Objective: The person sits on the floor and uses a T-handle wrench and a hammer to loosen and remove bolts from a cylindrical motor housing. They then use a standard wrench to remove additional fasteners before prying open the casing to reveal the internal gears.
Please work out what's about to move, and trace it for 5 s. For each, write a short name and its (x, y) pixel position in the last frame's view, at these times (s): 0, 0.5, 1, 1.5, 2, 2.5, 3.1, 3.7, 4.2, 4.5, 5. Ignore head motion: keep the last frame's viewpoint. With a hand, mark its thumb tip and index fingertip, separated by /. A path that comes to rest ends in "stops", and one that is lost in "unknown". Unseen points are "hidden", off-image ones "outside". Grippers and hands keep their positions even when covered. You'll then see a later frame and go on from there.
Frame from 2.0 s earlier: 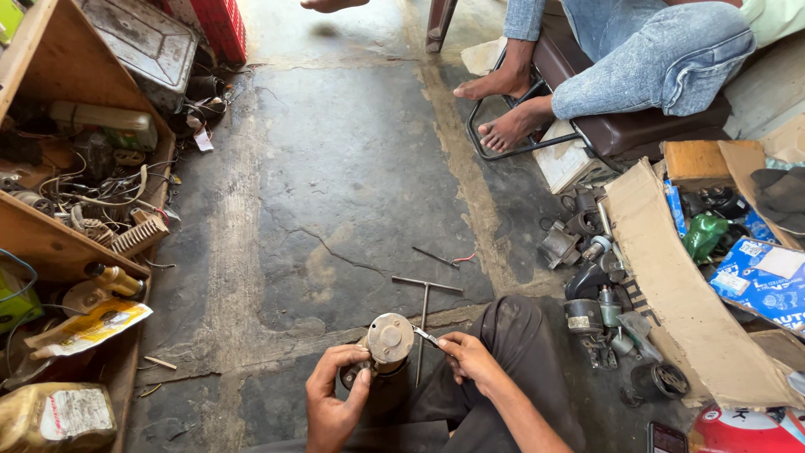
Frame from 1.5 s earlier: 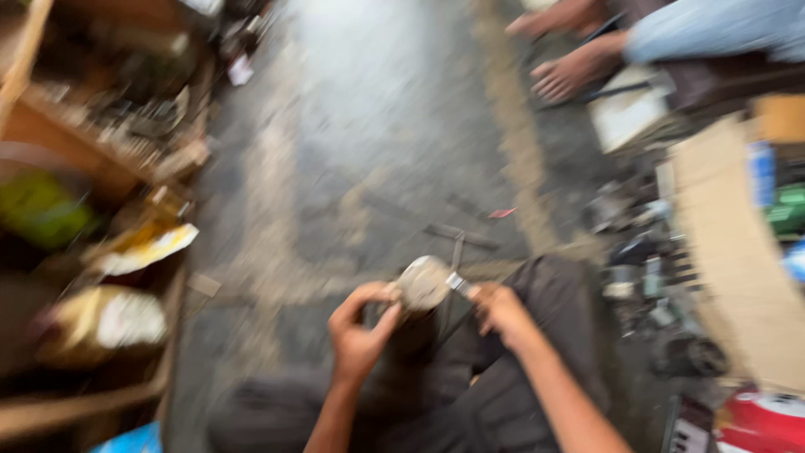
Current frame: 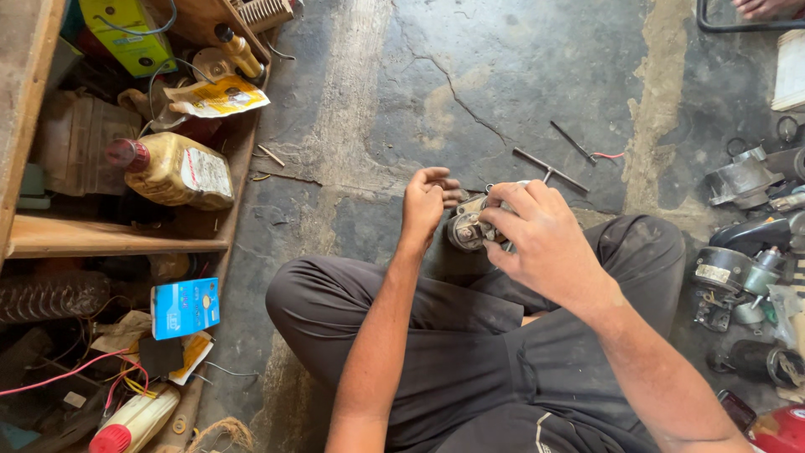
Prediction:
cylindrical motor casing with silver end cap: (506, 211) (505, 211) (525, 213) (525, 213) (521, 215) stops
T-handle socket wrench: (547, 177) (547, 177) (547, 177) (547, 177) (533, 195) (569, 182) (736, 266) (694, 271) (655, 315) (779, 301) (771, 295)
small metal nut: hidden (457, 196) (529, 169) stops
left hand: (439, 187)/(448, 174) (443, 190)/(456, 181) (458, 163)/(468, 144) (534, 180)/(543, 140) (486, 253)/(493, 192) (475, 246)/(493, 191) (491, 243)/(493, 192) (494, 244)/(495, 193) (486, 246)/(499, 190) (483, 252)/(504, 194) (480, 253)/(504, 192)
right hand: (492, 245)/(486, 219) (488, 245)/(492, 224) (524, 221)/(532, 204) (590, 165)/(589, 158) (546, 173)/(545, 165) (591, 165)/(585, 155) (791, 203)/outside (772, 191)/outside (734, 331)/(729, 252) outside/(794, 295) outside/(777, 304)

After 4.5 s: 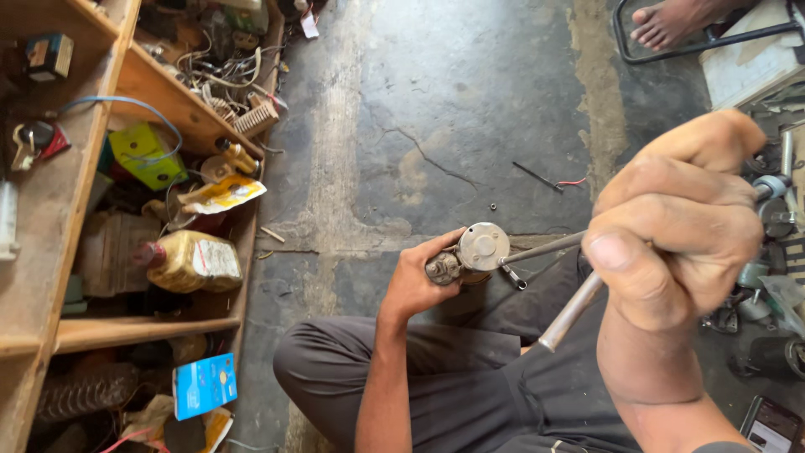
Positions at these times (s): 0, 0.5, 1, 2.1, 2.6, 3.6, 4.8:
starter motor gear housing with solenoid: (447, 267) (446, 266) (449, 266) (475, 285) (480, 282) (471, 285) (453, 260)
T-handle socket wrench: (566, 243) (568, 241) (575, 247) (602, 111) (564, 94) (570, 276) (568, 278)
left hand: (458, 282)/(463, 229) (456, 284)/(463, 227) (459, 282)/(460, 225) (488, 276)/(449, 239) (493, 275)/(450, 232) (485, 287)/(457, 227) (454, 282)/(476, 224)
right hand: (593, 241)/(588, 239) (581, 254)/(578, 247) (591, 253)/(586, 245) (586, 163)/(636, 155) (598, 140)/(622, 129) (579, 149)/(648, 173) (721, 216)/(603, 177)

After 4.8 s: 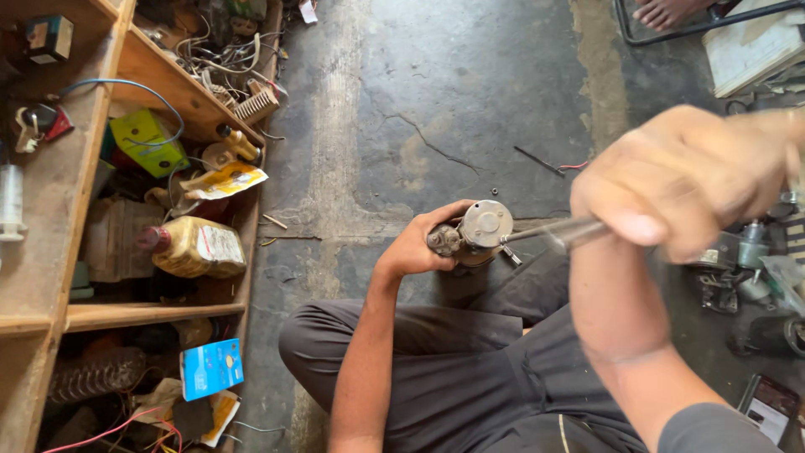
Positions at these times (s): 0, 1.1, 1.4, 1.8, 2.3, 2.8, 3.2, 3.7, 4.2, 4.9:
starter motor gear housing with solenoid: (450, 242) hidden hidden (458, 231) (463, 227) (480, 229) (495, 231) (514, 233) (485, 235) (449, 236)
cylindrical motor casing with silver end cap: (485, 225) hidden hidden hidden (589, 179) (562, 191) (564, 217) (576, 223) (535, 205) (537, 222)
T-handle socket wrench: (553, 229) (576, 167) (593, 155) (605, 161) (594, 187) (602, 171) (621, 180) (618, 161) (546, 190) (597, 175)
left hand: (451, 265)/(474, 207) (535, 224)/(552, 194) (542, 220)/(547, 208) (556, 216)/(527, 205) (548, 232)/(547, 209) (545, 224)/(539, 209) (553, 230)/(517, 213) (546, 243)/(540, 203) (533, 247)/(542, 215) (537, 227)/(547, 199)
right hand: (704, 171)/(593, 142) (586, 180)/(590, 169) (617, 156)/(591, 137) (588, 180)/(622, 141) (621, 196)/(577, 204) (643, 150)/(590, 150) (607, 188)/(628, 138) (589, 172)/(622, 153) (555, 181)/(525, 188) (596, 182)/(615, 151)

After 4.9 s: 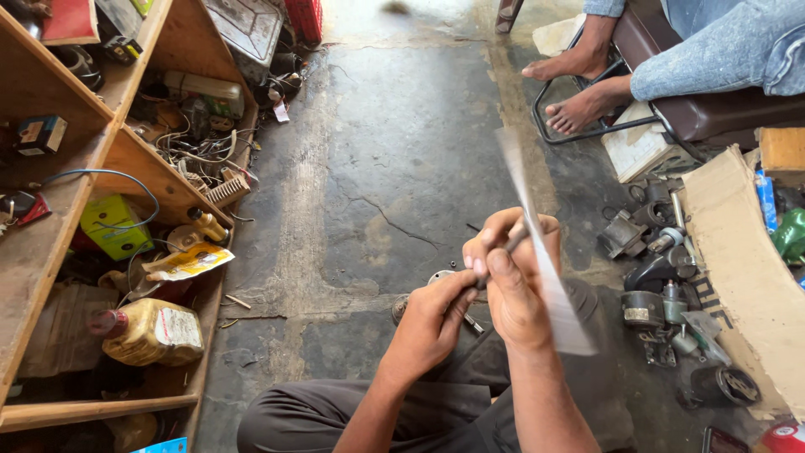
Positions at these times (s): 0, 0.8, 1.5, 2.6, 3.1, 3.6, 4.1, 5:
T-handle socket wrench: (506, 249) (503, 251) (498, 250) (491, 239) (501, 244) (511, 269) (488, 240) (498, 259)
left hand: (474, 295)/(479, 270) (480, 297)/(471, 273) (478, 297)/(480, 270) (478, 310)/(468, 277) (478, 310)/(479, 272) (479, 304)/(483, 283) (478, 295)/(453, 283) (461, 314)/(452, 300)
right hand: (505, 254)/(516, 230) (494, 272)/(513, 231) (495, 267)/(495, 257) (480, 259)/(493, 235) (497, 262)/(499, 249) (516, 234)/(489, 242) (491, 259)/(495, 227) (511, 250)/(469, 252)

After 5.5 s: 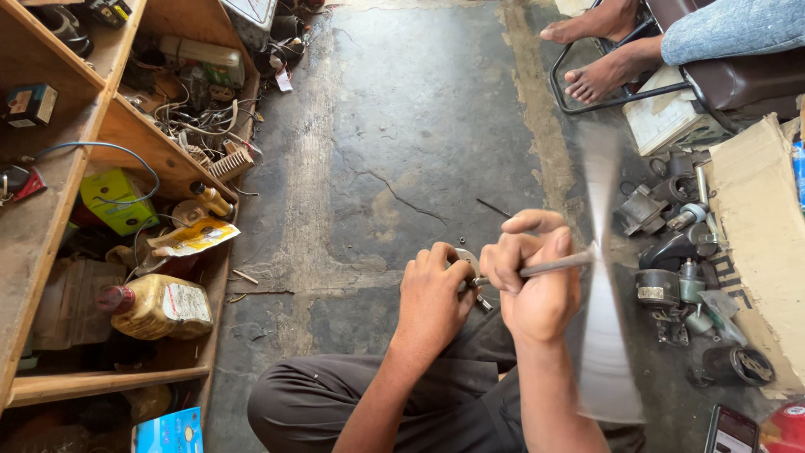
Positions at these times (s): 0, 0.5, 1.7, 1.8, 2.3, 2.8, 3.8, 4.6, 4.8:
cylindrical motor casing with silver end cap: (465, 264) (465, 264) (465, 264) (465, 264) (465, 264) (465, 264) (440, 267) stops
T-handle socket wrench: (541, 268) (613, 206) (505, 268) (505, 269) (503, 270) (473, 288) stops
long dark through bolt: hidden hidden (483, 269) (484, 269) (383, 217) (401, 224) stops
left hand: (474, 288)/(467, 277) (492, 275)/(476, 268) (482, 278)/(481, 262) (484, 276)/(483, 260) (375, 212)/(374, 206) (397, 242)/(403, 227) (422, 310)/(411, 276) stops
right hand: (575, 233)/(515, 227) (661, 180)/(614, 182) (501, 251)/(495, 257) (500, 252)/(494, 258) (499, 253)/(495, 259) (490, 264)/(499, 238) (447, 300)/(428, 254) stops

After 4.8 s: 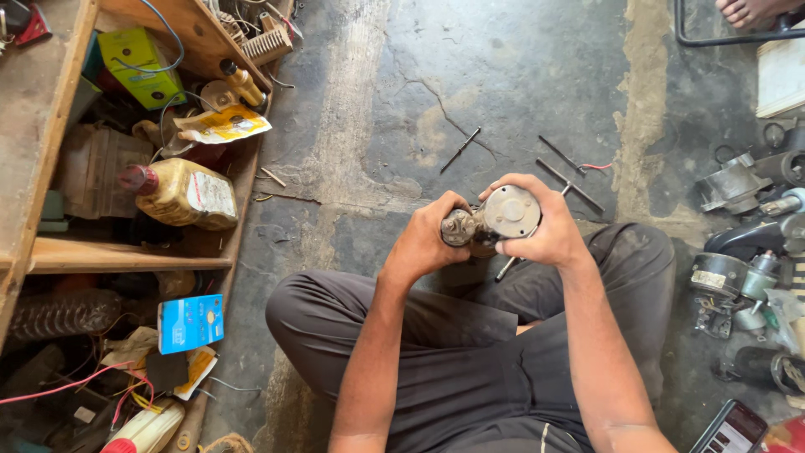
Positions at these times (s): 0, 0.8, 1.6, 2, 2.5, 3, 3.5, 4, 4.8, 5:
cylindrical motor casing with silver end cap: (511, 213) (586, 197) (580, 212) (577, 215) (576, 214) (562, 215) (546, 213) (540, 206) (536, 195) (536, 195)
left hand: (466, 252)/(465, 212) (470, 239)/(464, 208) (476, 245)/(466, 205) (478, 243)/(466, 207) (477, 242)/(466, 208) (477, 242)/(466, 206) (477, 244)/(467, 208) (476, 244)/(468, 207) (478, 245)/(462, 205) (463, 260)/(441, 219)
right hand: (503, 245)/(495, 189) (612, 200)/(602, 165) (606, 194)/(564, 190) (598, 195)/(554, 194) (602, 191)/(558, 188) (581, 196)/(543, 197) (563, 198)/(529, 200) (555, 197)/(525, 193) (574, 200)/(554, 207) (584, 197)/(588, 192)

